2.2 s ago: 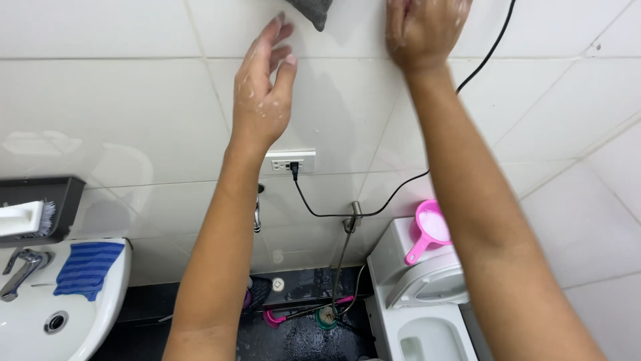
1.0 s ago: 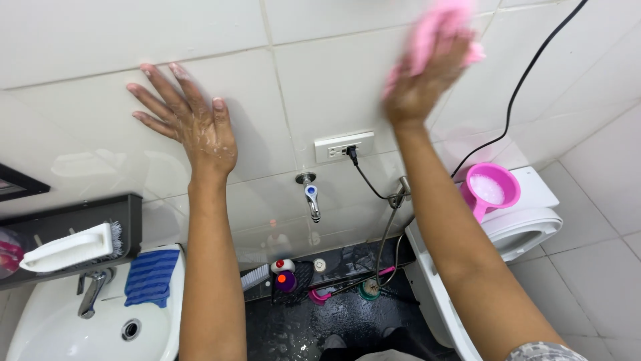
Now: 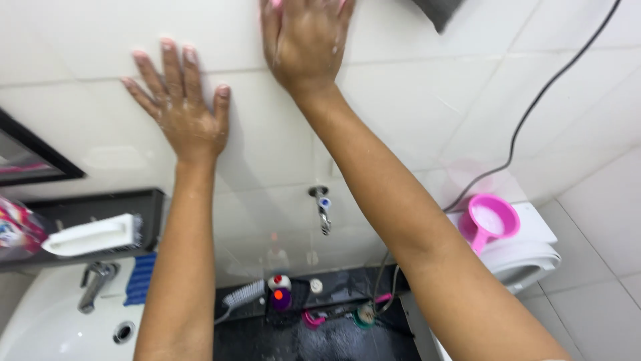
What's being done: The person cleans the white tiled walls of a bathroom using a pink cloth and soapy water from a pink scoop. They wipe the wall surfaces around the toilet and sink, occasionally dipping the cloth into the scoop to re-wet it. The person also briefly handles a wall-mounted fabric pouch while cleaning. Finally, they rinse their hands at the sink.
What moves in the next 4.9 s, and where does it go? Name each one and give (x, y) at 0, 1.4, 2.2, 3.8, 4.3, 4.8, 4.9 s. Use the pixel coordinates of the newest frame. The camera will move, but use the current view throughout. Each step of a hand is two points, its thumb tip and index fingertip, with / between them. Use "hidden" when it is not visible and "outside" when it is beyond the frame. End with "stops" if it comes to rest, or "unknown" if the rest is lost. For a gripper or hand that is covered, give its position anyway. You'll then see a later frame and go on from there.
pink cloth: (277, 4) outside outside outside outside outside outside
gray fabric pouch: (439, 12) (439, 12) (439, 12) (261, 45) (265, 49) (266, 39) (263, 34)
left hand: (228, 86)/(190, 50) (119, 6)/outside (382, 39)/outside (281, 79)/(252, 38) (276, 86)/(253, 46) (280, 80)/(257, 40) (279, 73)/(255, 33)
right hand: (271, 9)/outside (190, 15)/outside (340, 25)/outside outside outside unknown

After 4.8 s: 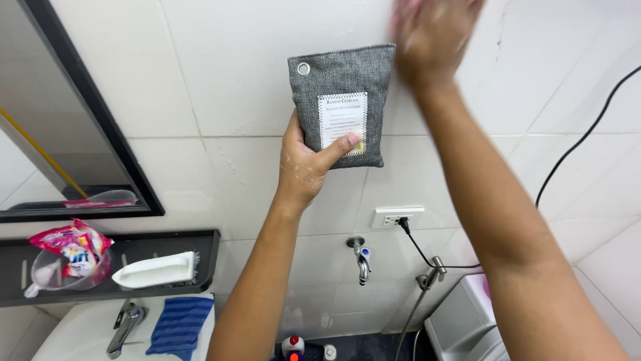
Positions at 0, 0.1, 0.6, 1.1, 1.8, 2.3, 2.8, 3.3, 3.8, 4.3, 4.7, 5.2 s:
pink cloth: (406, 30) (405, 35) (469, 29) (385, 14) (430, 21) (379, 127) (511, 103) (505, 102) (500, 98) (494, 98) (472, 125) (323, 126)
gray fabric pouch: (342, 107) (341, 104) (356, 99) (365, 89) (323, 81) (342, 87) (494, 40) (502, 45) (497, 42) (495, 40) (481, 51) (481, 51)
left hand: (353, 138)/(335, 108) (354, 133)/(334, 103) (364, 128)/(346, 100) (376, 120)/(355, 91) (341, 113)/(316, 79) (357, 119)/(332, 85) (510, 34)/(481, 17) (520, 13)/(502, 12) (511, 12)/(492, 31) outside/(486, 26) (449, 86)/(434, 54) (252, 143)/(251, 120)

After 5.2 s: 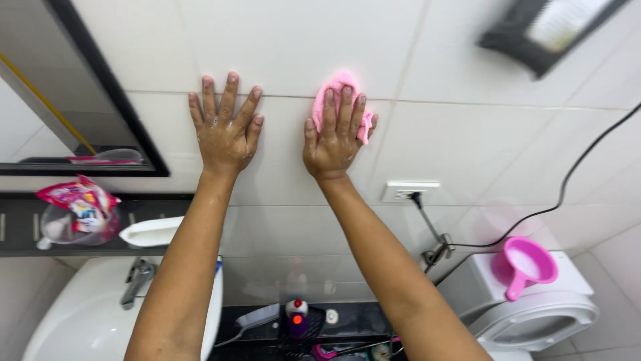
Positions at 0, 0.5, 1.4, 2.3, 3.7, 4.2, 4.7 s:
pink cloth: (340, 102) (309, 112) (307, 145) (294, 145) hidden hidden (130, 61)
left hand: (264, 114)/(264, 88) (224, 103)/(225, 77) (219, 103)/(214, 76) (217, 104)/(217, 75) (239, 151)/(174, 78) (251, 150)/(154, 88) (192, 180)/(184, 161)
right hand: (311, 119)/(328, 92) (294, 117)/(309, 93) (294, 147)/(317, 136) (277, 151)/(290, 136) unknown

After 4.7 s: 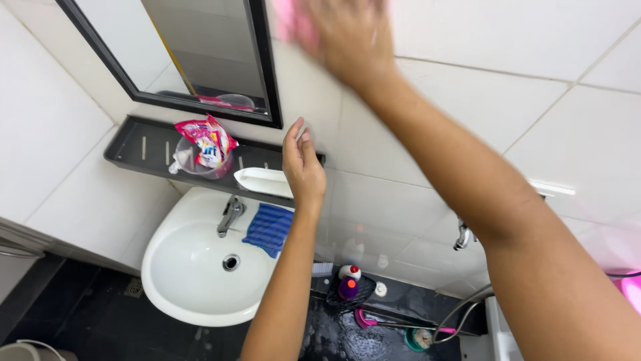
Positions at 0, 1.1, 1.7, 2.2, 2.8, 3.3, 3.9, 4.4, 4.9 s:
pink cloth: (301, 20) hidden (413, 168) (402, 183) (469, 278) (435, 249) (367, 142) (426, 176) (426, 183)
left hand: (309, 140)/(304, 121) (331, 113)/(331, 86) (383, 114)/(373, 73) (390, 125)/(383, 87) (433, 219)/(432, 186) (423, 238)/(424, 236) (337, 206)/(339, 207) (333, 212)/(337, 213) (335, 212)/(339, 211)

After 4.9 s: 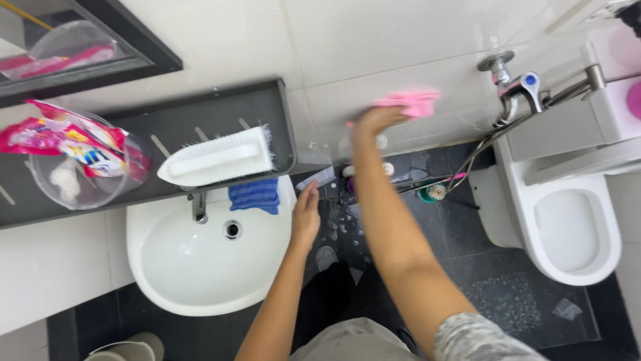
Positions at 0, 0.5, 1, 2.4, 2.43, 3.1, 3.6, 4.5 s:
pink cloth: (406, 103) (374, 150) (520, 290) outside outside (622, 112) outside outside
pink plastic scoop: (634, 99) (634, 99) (634, 99) (634, 99) (634, 99) outside outside outside
left hand: (315, 196)/(317, 188) (334, 204)/(335, 190) (544, 298)/(524, 268) outside outside outside outside (622, 114)/(633, 109)
right hand: (409, 108)/(420, 117) (392, 147)/(379, 144) (562, 323)/(508, 283) outside outside (633, 121)/(626, 116) outside outside

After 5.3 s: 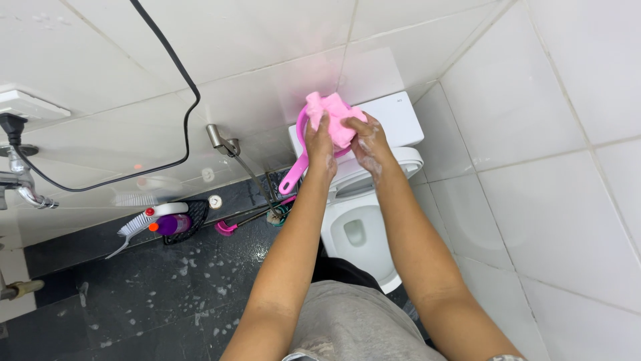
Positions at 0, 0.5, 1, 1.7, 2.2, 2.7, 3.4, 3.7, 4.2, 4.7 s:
pink cloth: (334, 117) (372, 94) (451, 50) (460, 61) (482, 25) (402, 79) (372, 58) (398, 51) (327, 163) (310, 160)
pink plastic scoop: (317, 135) (317, 135) (317, 135) (317, 135) (317, 135) (317, 135) (317, 135) (317, 135) (317, 135) (315, 119)
left hand: (327, 114)/(326, 107) (330, 94)/(320, 78) (246, 37)/outside (260, 35)/outside (258, 39)/(232, 7) (266, 48)/(244, 17) (271, 55)/(256, 23) (271, 53)/(260, 25) (313, 167)/(298, 150) (305, 160)/(300, 151)
right hand: (343, 122)/(342, 117) (377, 90)/(370, 86) (421, 37)/(419, 44) (426, 65)/(424, 63) (468, 35)/(466, 25) (394, 57)/(410, 60) (389, 46)/(359, 17) (406, 47)/(384, 36) (344, 155)/(319, 148) (332, 155)/(319, 138)

